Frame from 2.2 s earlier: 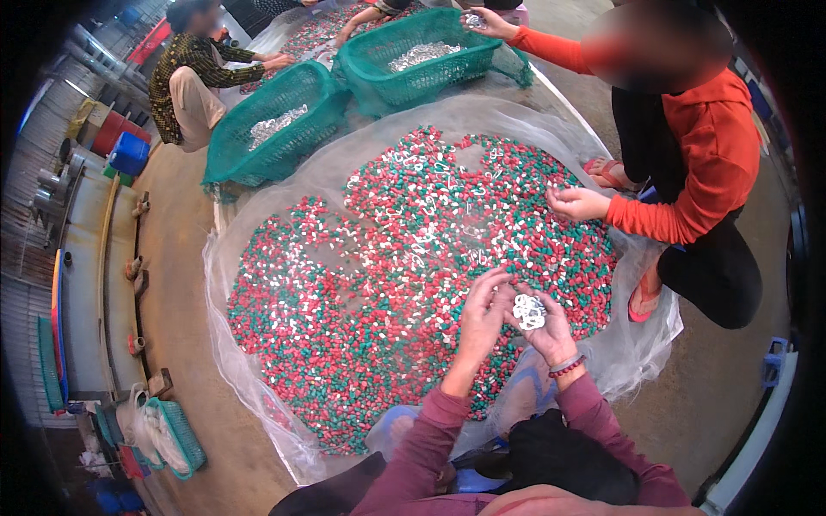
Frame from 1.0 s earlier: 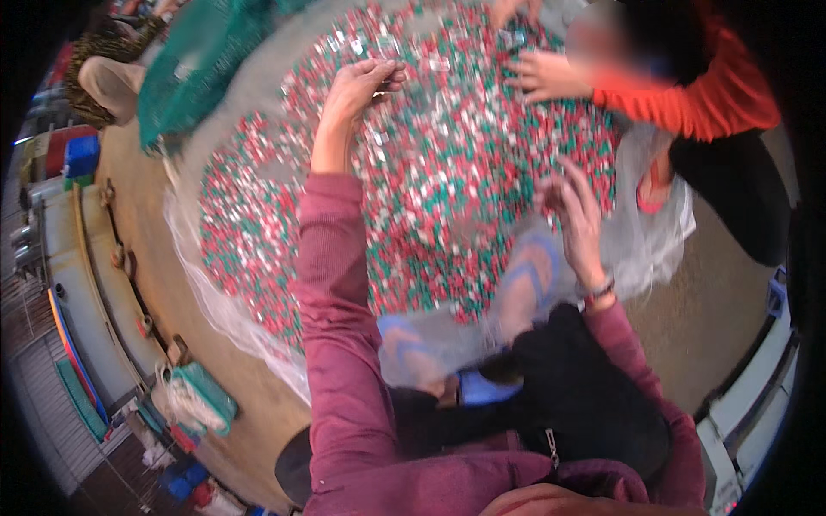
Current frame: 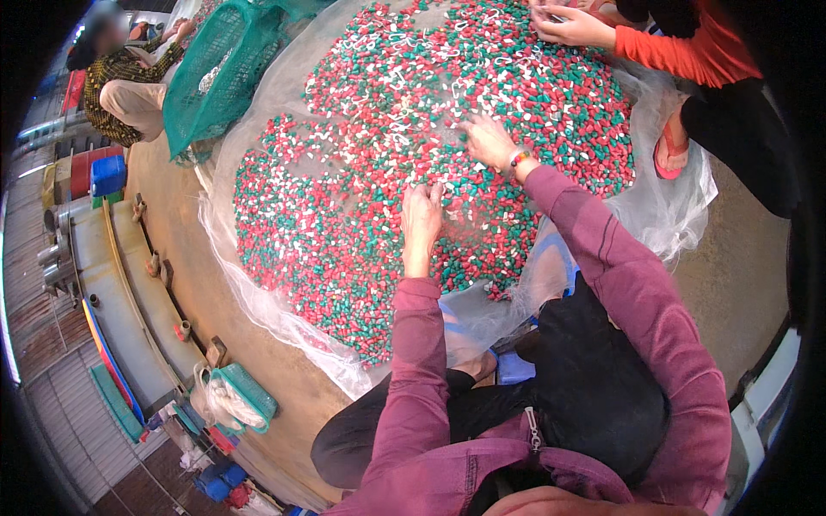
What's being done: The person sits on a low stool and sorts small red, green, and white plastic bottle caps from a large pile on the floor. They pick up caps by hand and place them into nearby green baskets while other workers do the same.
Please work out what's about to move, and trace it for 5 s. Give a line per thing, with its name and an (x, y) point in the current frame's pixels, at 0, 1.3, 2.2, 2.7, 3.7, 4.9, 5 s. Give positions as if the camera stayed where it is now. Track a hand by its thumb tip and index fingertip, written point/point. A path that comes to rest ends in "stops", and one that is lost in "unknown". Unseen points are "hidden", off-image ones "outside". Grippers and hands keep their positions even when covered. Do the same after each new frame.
small bunch of silvery white hooks: hidden hidden hidden (516, 171) (557, 182) (559, 191) (559, 191)
left hand: (439, 185)/(428, 194) (486, 166)/(478, 155) (428, 164)/(425, 157) (438, 157)/(430, 163) (458, 135)/(447, 134) (423, 142)/(425, 141) (415, 140)/(418, 136)
right hand: (471, 142)/(461, 125) (507, 159)/(484, 169) (509, 159)/(500, 151) (510, 156)/(508, 156) (561, 142)/(534, 138) (557, 151)/(533, 147) (557, 152)/(534, 148)

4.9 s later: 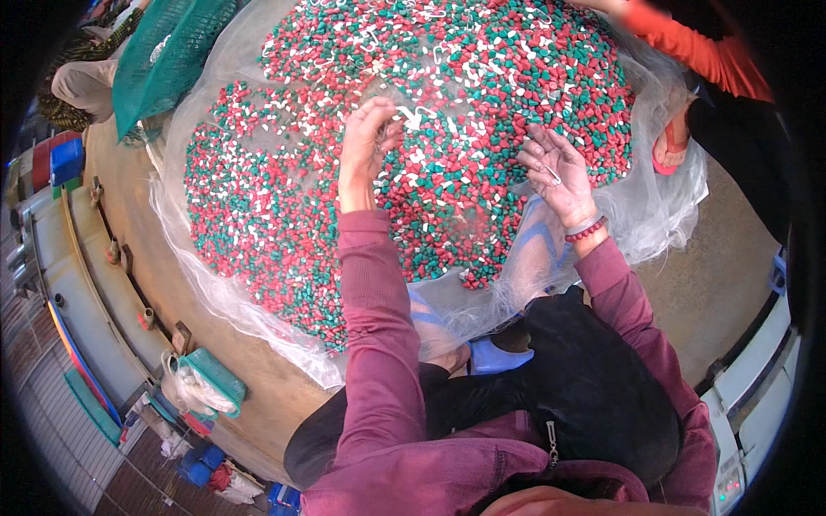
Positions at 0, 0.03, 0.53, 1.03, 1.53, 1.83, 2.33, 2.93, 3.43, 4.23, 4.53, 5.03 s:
small bunch of silvery white hooks: (552, 175) (552, 175) (560, 170) (532, 168) (575, 166) (549, 175) (531, 182) (535, 181) (530, 185) (546, 185) hidden hidden
left hand: (397, 109)/(398, 107) (387, 106)/(390, 102) (430, 108)/(422, 102) (521, 149)/(518, 124) (391, 51)/(388, 30) (449, 112)/(446, 107) (419, 147)/(427, 142) (404, 167)/(398, 155) (413, 160)/(402, 155) (437, 102)/(434, 89) (443, 100)/(433, 90) (436, 93)/(431, 88)
right hand: (553, 130)/(527, 123) (554, 131)/(527, 124) (562, 127)/(539, 123) (536, 136)/(511, 131) (576, 142)/(552, 128) (550, 154)/(523, 139) (534, 156)/(506, 146) (536, 155)/(509, 145) (531, 157)/(504, 149) (538, 154)/(519, 149) (500, 125)/(498, 115) (503, 116)/(506, 112)

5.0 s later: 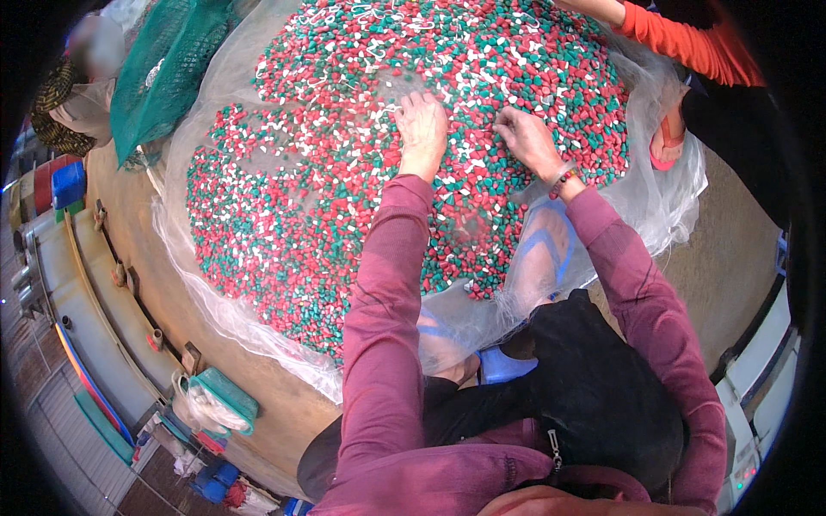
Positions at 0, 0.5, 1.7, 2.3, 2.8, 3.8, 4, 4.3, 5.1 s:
small bunch of silvery white hooks: hidden hidden hidden hidden (509, 135) (530, 160) (524, 162) (518, 166) (520, 178)
left hand: (430, 110)/(425, 105) (435, 103)/(418, 92) (384, 115)/(384, 100) (395, 116)/(385, 106) (387, 121)/(384, 111) (382, 113)/(378, 108) (384, 113)/(377, 106) (389, 124)/(373, 126) (506, 173)/(510, 152)
right hand: (498, 128)/(501, 124) (493, 135)/(492, 124) (498, 135)/(495, 125) (505, 151)/(506, 140) (523, 124)/(512, 130) (529, 127)/(501, 122) (524, 130)/(496, 126) (515, 134)/(488, 129) (510, 138)/(483, 141)

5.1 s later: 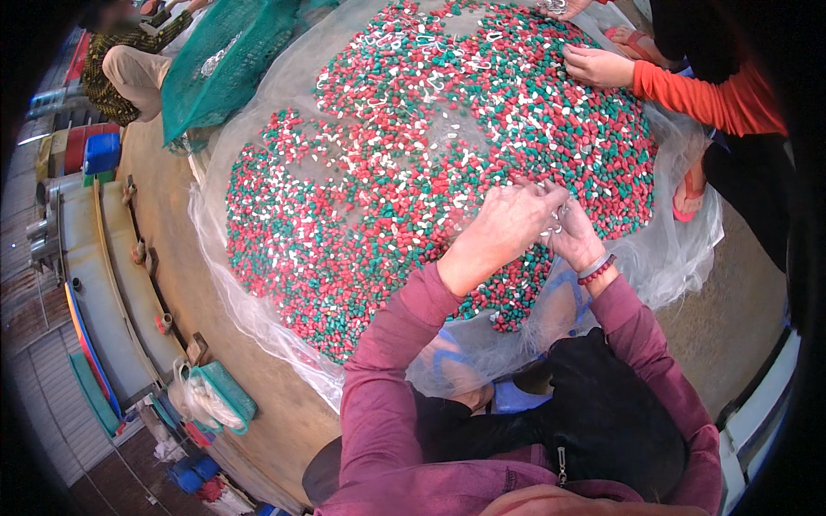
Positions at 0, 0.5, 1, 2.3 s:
small bunch of silvery white hooks: (555, 219) (591, 210) (568, 221) (567, 232)
left hand: (545, 213)/(550, 194) (415, 116)/(388, 90) (469, 187)/(471, 185) (448, 206)/(440, 195)
right hand: (550, 181)/(526, 181) (590, 185)/(571, 181) (566, 196)/(548, 192) (561, 204)/(544, 204)

